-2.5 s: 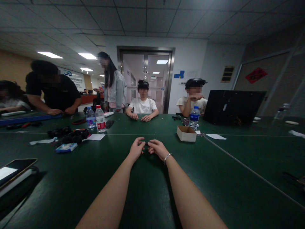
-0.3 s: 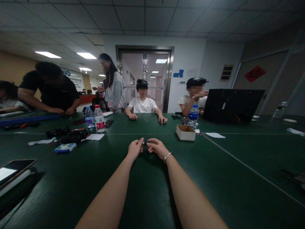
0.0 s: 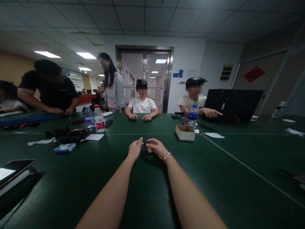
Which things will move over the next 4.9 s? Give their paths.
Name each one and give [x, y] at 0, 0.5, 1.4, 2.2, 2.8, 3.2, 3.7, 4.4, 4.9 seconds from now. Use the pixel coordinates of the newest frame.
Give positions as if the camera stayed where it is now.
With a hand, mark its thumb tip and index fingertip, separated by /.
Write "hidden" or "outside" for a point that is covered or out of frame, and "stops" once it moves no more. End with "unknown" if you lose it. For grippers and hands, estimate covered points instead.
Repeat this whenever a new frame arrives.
left hand: [142, 138]/[142, 147] [140, 137]/[143, 145] [144, 139]/[143, 144] [143, 138]/[144, 147] [146, 142]/[145, 140] [145, 141]/[144, 143] [144, 139]/[143, 145] [147, 142]/[145, 140] [146, 142]/[145, 140]

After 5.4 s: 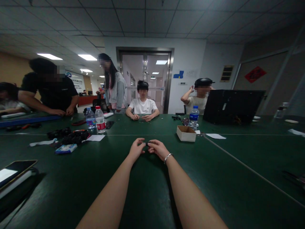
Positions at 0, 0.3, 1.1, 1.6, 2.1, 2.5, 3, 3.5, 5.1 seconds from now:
right hand: [147, 144]/[149, 142] [147, 144]/[149, 143] [147, 145]/[149, 143] [147, 144]/[149, 143] [147, 145]/[149, 143] [147, 144]/[149, 143] [147, 146]/[148, 143] [147, 146]/[149, 143] [140, 150]/[146, 145]

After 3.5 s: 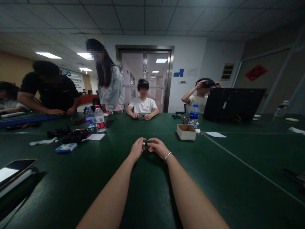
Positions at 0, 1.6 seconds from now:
right hand: [147, 144]/[149, 142] [140, 149]/[146, 144]

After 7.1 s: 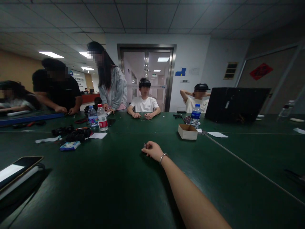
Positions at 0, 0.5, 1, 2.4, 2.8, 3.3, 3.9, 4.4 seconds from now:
right hand: [142, 150]/[146, 149] [142, 151]/[145, 149] [145, 151]/[146, 150] [146, 144]/[147, 141] [146, 140]/[147, 142] [145, 143]/[146, 140] stops

